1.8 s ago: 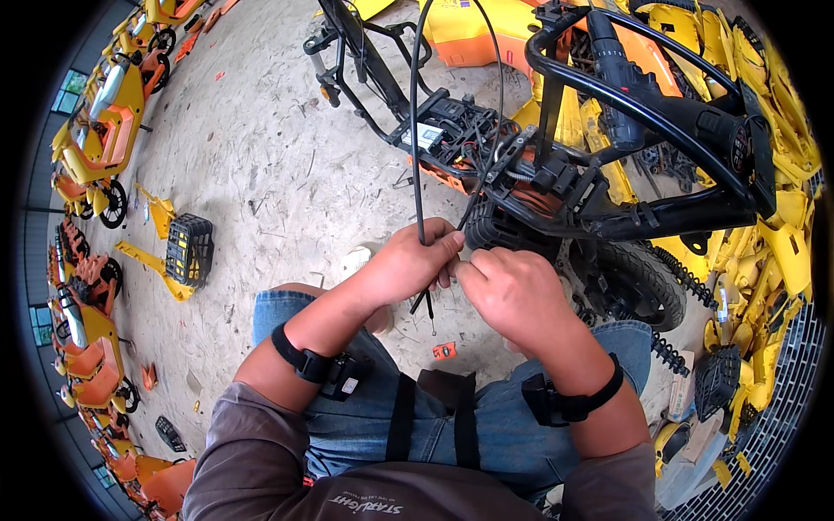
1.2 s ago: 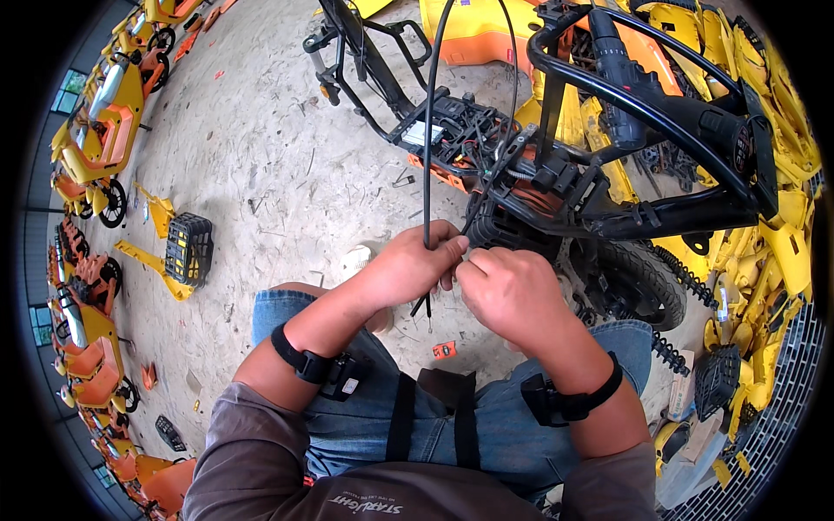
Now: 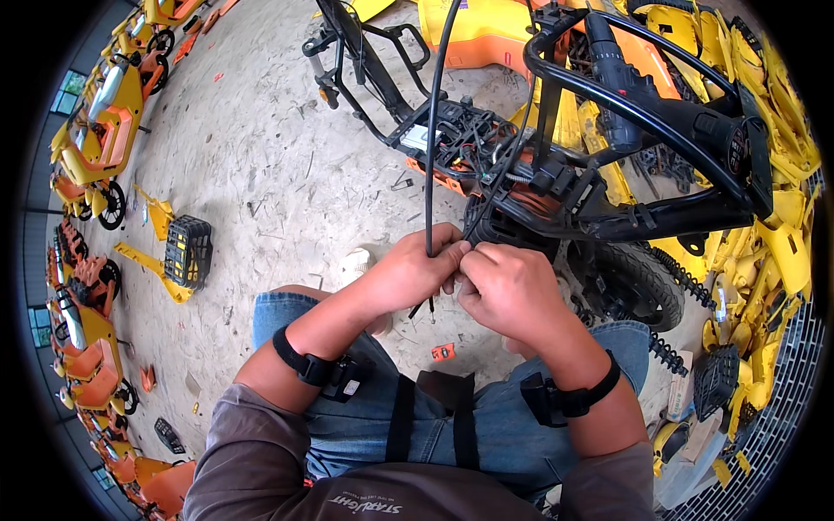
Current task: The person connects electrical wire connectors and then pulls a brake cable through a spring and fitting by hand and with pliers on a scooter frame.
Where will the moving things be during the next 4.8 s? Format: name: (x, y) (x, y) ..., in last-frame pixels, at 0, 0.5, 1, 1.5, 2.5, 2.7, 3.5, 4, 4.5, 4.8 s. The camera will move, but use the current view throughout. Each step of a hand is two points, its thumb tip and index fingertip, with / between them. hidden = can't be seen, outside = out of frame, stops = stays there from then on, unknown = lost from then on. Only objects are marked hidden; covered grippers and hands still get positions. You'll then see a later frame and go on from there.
black brake cable: (433, 120) (429, 121) (428, 122) (424, 121) (290, 110) (289, 110) (292, 111) stops
left hand: (468, 246)/(465, 260) (466, 246)/(464, 260) (467, 246)/(465, 261) (467, 246)/(465, 260) (439, 204)/(450, 221) (438, 204)/(449, 221) (443, 207)/(450, 224) stops
right hand: (472, 285)/(478, 274) (471, 284)/(477, 272) (472, 282)/(478, 272) (472, 281)/(478, 271) (498, 236)/(489, 232) (498, 238)/(489, 233) (496, 234)/(489, 233) (496, 233)/(488, 234) (497, 229)/(486, 238) (502, 228)/(489, 237)

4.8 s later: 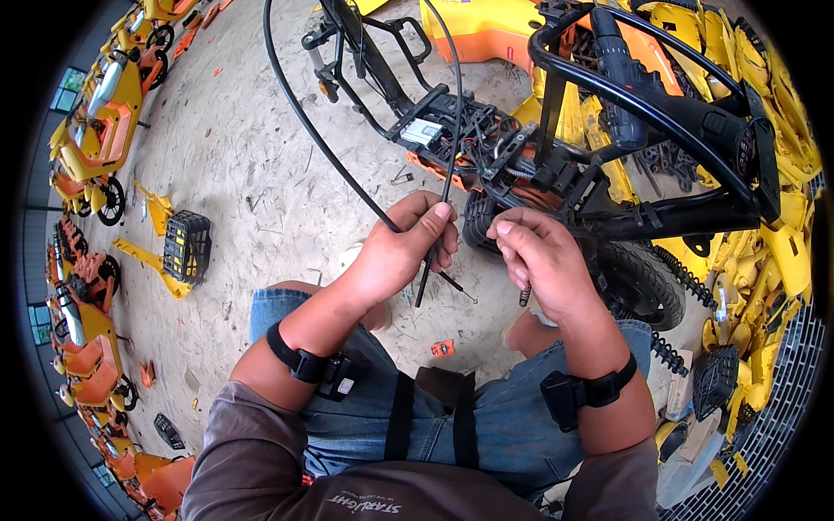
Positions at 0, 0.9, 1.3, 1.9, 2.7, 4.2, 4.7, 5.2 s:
black brake cable: (294, 107) (265, 98) (255, 83) (222, 146) (176, 188) (185, 133) (227, 117) (228, 143)
metal coil spring: (525, 296) hidden hidden (534, 292) (507, 301) (473, 334) (476, 314) (448, 285)
left hand: (444, 205)/(453, 222) (431, 194)/(449, 214) (406, 169)/(429, 181) (338, 142)/(357, 141) (328, 147)/(348, 146) (410, 177)/(428, 181) (435, 189)/(449, 202) (409, 170)/(429, 179)
right hand: (504, 224)/(490, 234) (479, 250)/(488, 248) (502, 237)/(499, 239) (519, 211)/(501, 239) (503, 251)/(476, 224) (439, 266)/(422, 292) (472, 228)/(440, 270) (455, 267)/(452, 289)

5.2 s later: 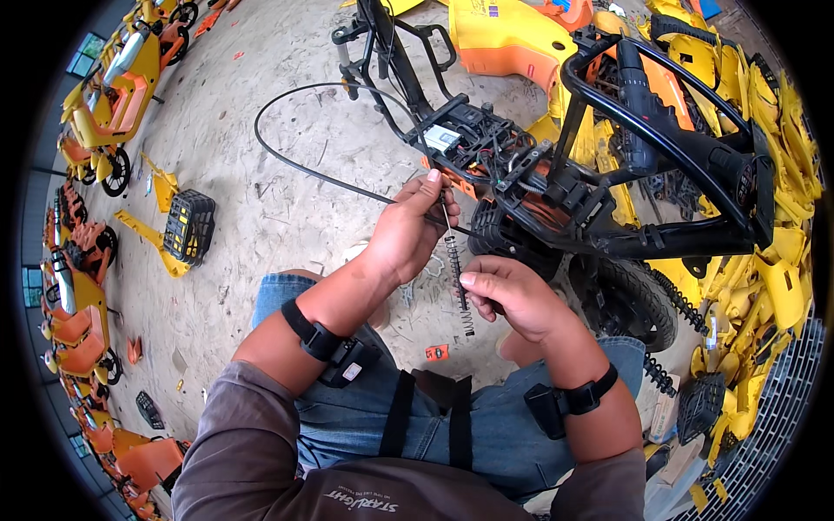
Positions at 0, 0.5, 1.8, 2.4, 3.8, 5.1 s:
black brake cable: (257, 124) (257, 113) (223, 155) (219, 161) (239, 177) (234, 176)
metal coil spring: (460, 287) (465, 245) (434, 208) (432, 209) (431, 214) (438, 217)
small dark barrel fitting: hidden hidden hidden (465, 258) (449, 245) (457, 247)
left hand: (432, 173)/(449, 184) (446, 183)/(467, 191) (391, 145)/(412, 142) (382, 144)/(402, 140) (385, 151)/(404, 153) (389, 151)/(409, 153)
right hand: (468, 270)/(463, 291) (472, 252)/(472, 266) (490, 259)/(480, 247) (462, 275)/(461, 250) (476, 266)/(466, 262) (461, 274)/(472, 256)

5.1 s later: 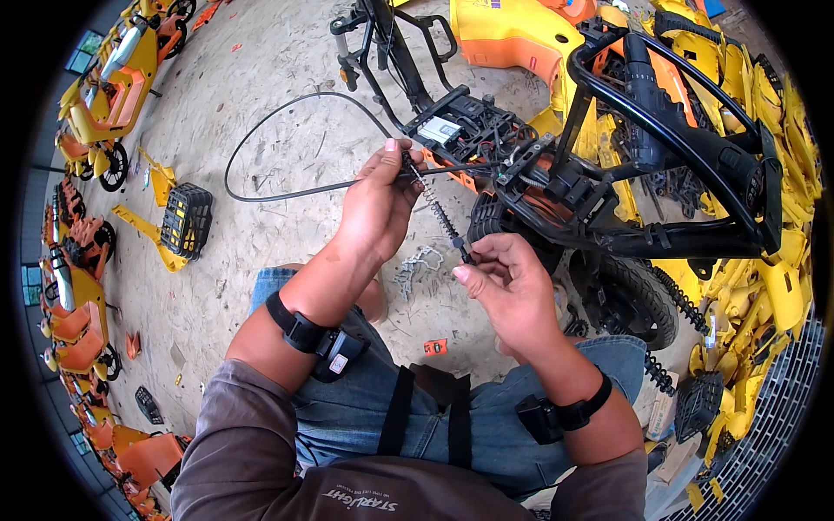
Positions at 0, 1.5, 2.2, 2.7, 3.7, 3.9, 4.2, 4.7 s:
right hand: (462, 271)/(473, 252) (466, 258)/(462, 258) (461, 261)/(457, 259) (473, 250)/(458, 264) (468, 257)/(458, 268) (473, 253)/(456, 269) (464, 263)/(460, 267) (459, 269)/(460, 266)

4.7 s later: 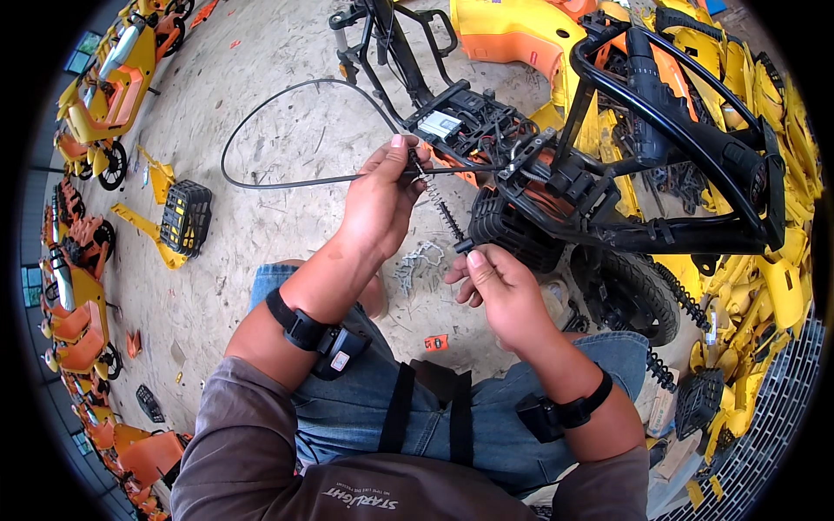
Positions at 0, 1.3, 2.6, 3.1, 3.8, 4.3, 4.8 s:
right hand: (461, 264)/(462, 261) (474, 252)/(464, 262) (468, 253)/(460, 264) (481, 228)/(471, 234) (488, 238)/(480, 231) (486, 241)/(487, 223) (481, 249)/(488, 227)

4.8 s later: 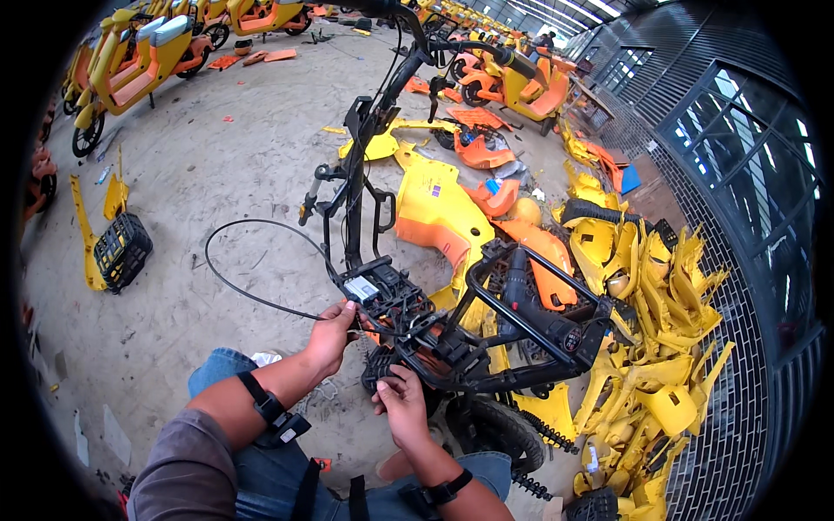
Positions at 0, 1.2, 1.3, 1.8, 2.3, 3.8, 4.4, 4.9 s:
black brake cable: (207, 242) (213, 244) (217, 247) (220, 244) (224, 241) (223, 249) stops
right hand: (383, 382)/(388, 369) (383, 379)/(387, 372) (379, 381)/(387, 370) (368, 387)/(385, 371) (369, 385)/(381, 372) (387, 377)/(371, 388) stops

